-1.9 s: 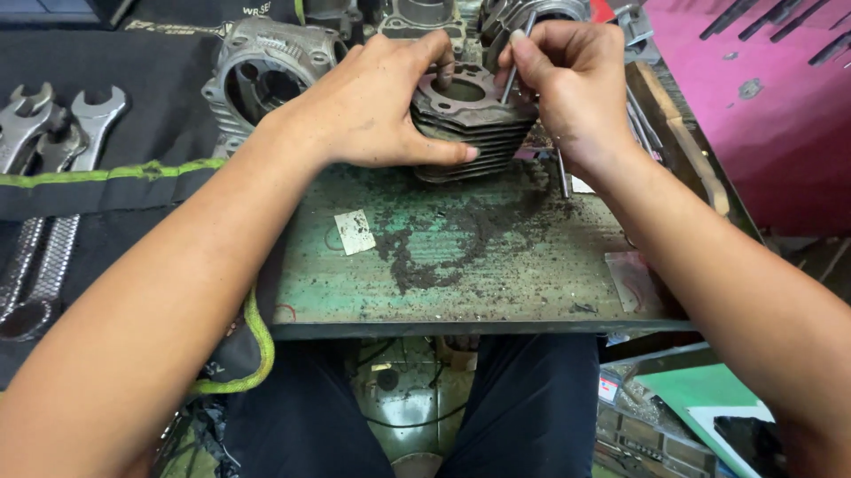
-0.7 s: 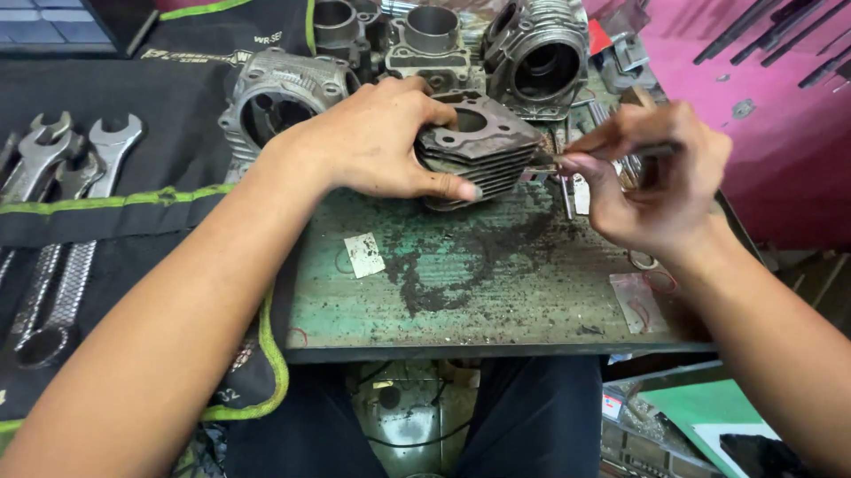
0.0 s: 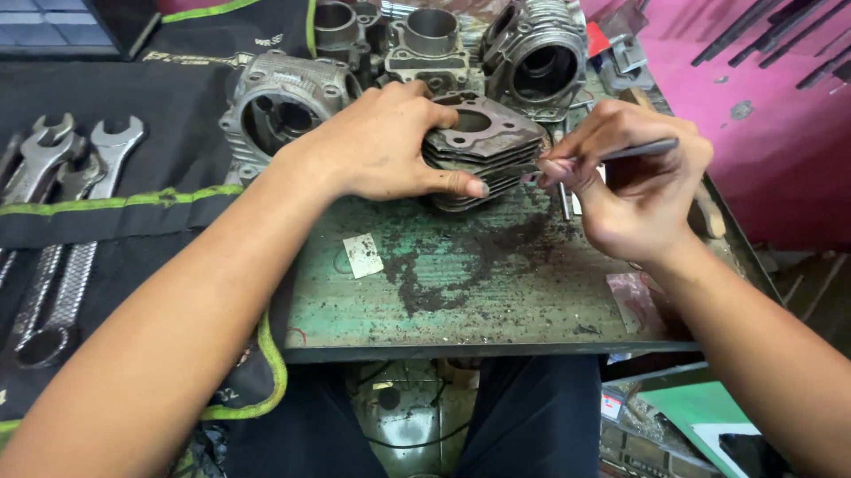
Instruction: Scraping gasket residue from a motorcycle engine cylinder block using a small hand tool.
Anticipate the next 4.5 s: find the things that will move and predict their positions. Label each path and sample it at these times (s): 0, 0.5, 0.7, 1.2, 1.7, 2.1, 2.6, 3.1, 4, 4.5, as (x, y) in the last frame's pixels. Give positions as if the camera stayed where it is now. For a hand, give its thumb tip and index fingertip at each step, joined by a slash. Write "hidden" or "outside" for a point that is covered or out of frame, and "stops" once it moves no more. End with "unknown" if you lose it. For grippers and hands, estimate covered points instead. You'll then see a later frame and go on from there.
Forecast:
thin metal scraper knife: (601, 158) (593, 166) (604, 163) (644, 134) (615, 145) (632, 131) (632, 131) (660, 123) (625, 140) (613, 145)
left hand: (487, 198)/(469, 113) (489, 206)/(466, 113) (457, 236)/(462, 121) (454, 225)/(471, 122) (456, 219)/(468, 122) (459, 214)/(464, 126) (450, 209)/(458, 128) (451, 208)/(449, 128) (447, 213)/(437, 135) (456, 209)/(439, 130)
right hand: (564, 153)/(569, 177) (569, 157)/(569, 183) (584, 156)/(578, 180) (591, 121)/(615, 153) (570, 151)/(614, 173) (625, 141)/(602, 164) (618, 139)/(621, 164) (614, 145)/(646, 164) (602, 163)/(609, 162) (583, 150)/(597, 169)

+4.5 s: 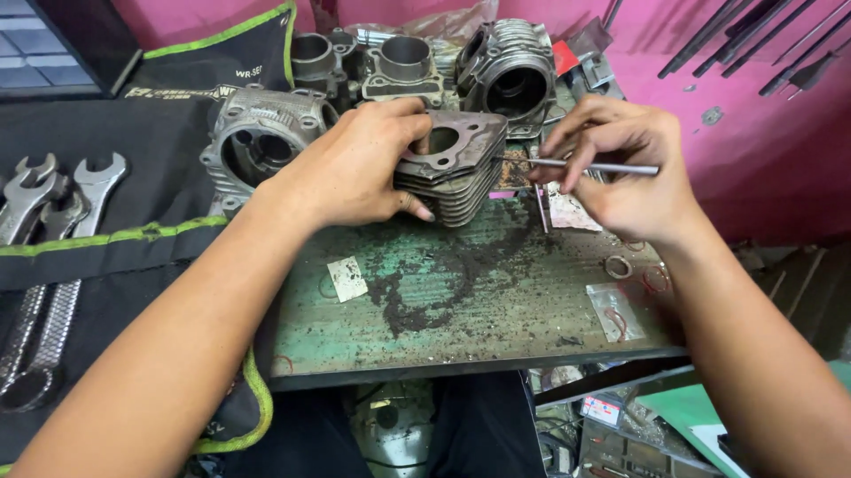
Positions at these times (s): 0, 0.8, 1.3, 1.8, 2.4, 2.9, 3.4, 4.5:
thin metal scraper knife: (578, 165) (608, 145) (587, 157) (608, 141) (598, 158) (583, 166) (581, 153) (582, 171)
right hand: (551, 169)/(564, 188) (559, 146)/(617, 159) (546, 170)/(602, 173) (557, 144)/(610, 168) (557, 168)/(610, 178) (542, 177)/(599, 183) (541, 163)/(594, 175) (542, 195)/(600, 186)

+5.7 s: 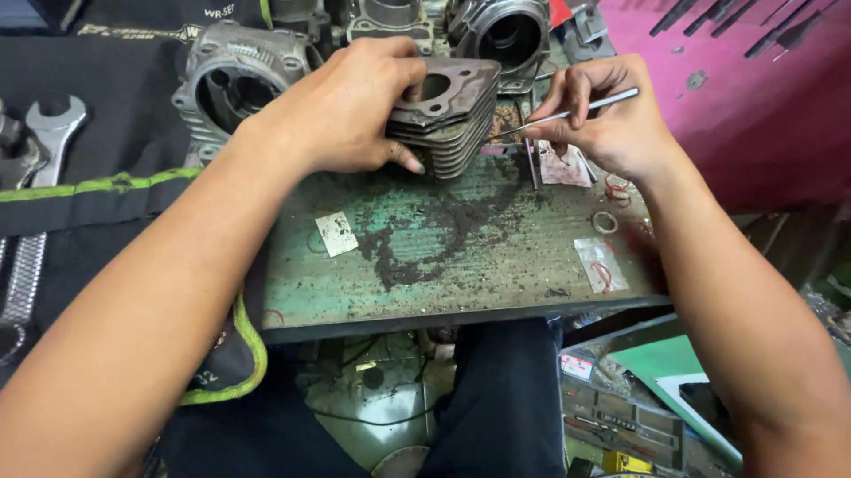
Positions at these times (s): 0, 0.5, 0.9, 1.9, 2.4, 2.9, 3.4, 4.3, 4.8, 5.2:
thin metal scraper knife: (564, 114) (564, 113) (575, 106) (582, 97) (588, 89) (595, 70) (616, 80) (584, 104) (587, 76) (590, 73)
left hand: (417, 182)/(403, 104) (416, 180)/(401, 103) (417, 179)/(399, 102) (434, 162)/(411, 101) stops
right hand: (524, 130)/(582, 129) (526, 128)/(579, 129) (528, 124)/(586, 126) (537, 111)/(590, 115) (539, 102)/(597, 110) (542, 87)/(610, 87) (592, 104)/(627, 107) (539, 115)/(590, 120) (544, 82)/(591, 95) (550, 81)/(597, 90)

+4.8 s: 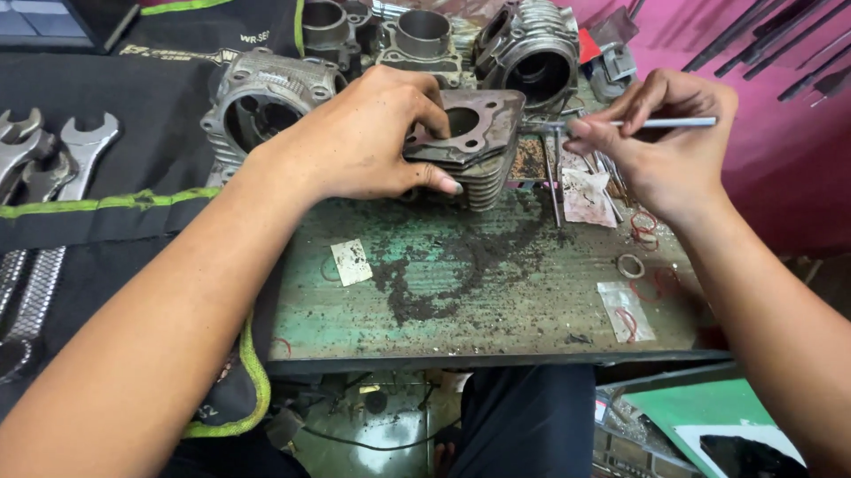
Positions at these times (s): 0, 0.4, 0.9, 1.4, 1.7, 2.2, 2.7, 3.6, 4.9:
thin metal scraper knife: (621, 123) (624, 120) (630, 115) (645, 120) (638, 141) (653, 121) (642, 113) (651, 113) (651, 116)
right hand: (575, 126)/(624, 143) (582, 126)/(631, 138) (586, 116)/(633, 131) (591, 110)/(640, 137) (584, 139)/(637, 160) (612, 128)/(668, 134) (596, 109)/(651, 123) (605, 96)/(663, 123) (603, 106)/(662, 126)

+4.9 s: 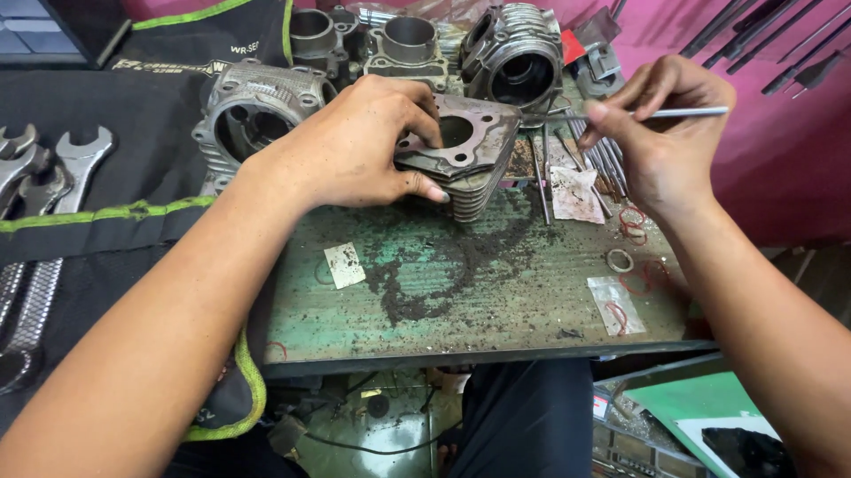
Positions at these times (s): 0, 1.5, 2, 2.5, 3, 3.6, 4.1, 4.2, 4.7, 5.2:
thin metal scraper knife: (630, 114) (618, 125) (614, 107) (604, 122) (629, 111) (616, 116) (613, 116) (611, 121) (607, 116) (618, 105)
right hand: (583, 106)/(641, 124) (571, 114)/(618, 136) (568, 95)/(610, 117) (568, 120)/(612, 128) (574, 107)/(632, 120) (578, 113)/(629, 126) (562, 110)/(616, 128) (561, 108)/(613, 132) (565, 119)/(615, 130) (574, 95)/(612, 123)

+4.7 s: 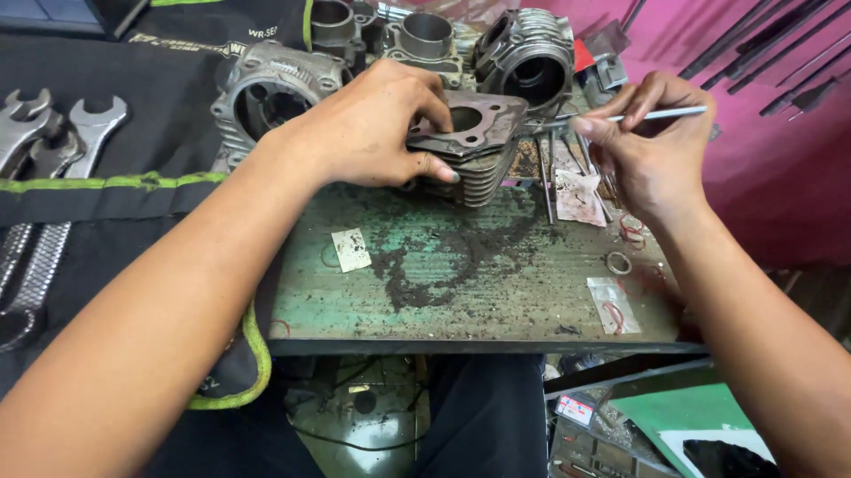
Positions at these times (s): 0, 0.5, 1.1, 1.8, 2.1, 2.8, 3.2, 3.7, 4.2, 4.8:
thin metal scraper knife: (620, 118) (630, 109) (613, 123) (621, 115) (611, 129) (608, 116) (607, 116) (609, 116) (601, 116) (600, 118)
right hand: (579, 118)/(627, 132) (587, 96)/(623, 126) (573, 126)/(614, 131) (580, 108)/(628, 125) (582, 128)/(623, 132) (583, 108)/(628, 120) (584, 109)/(631, 117) (584, 107)/(632, 118) (575, 111)/(622, 121) (573, 111)/(620, 124)

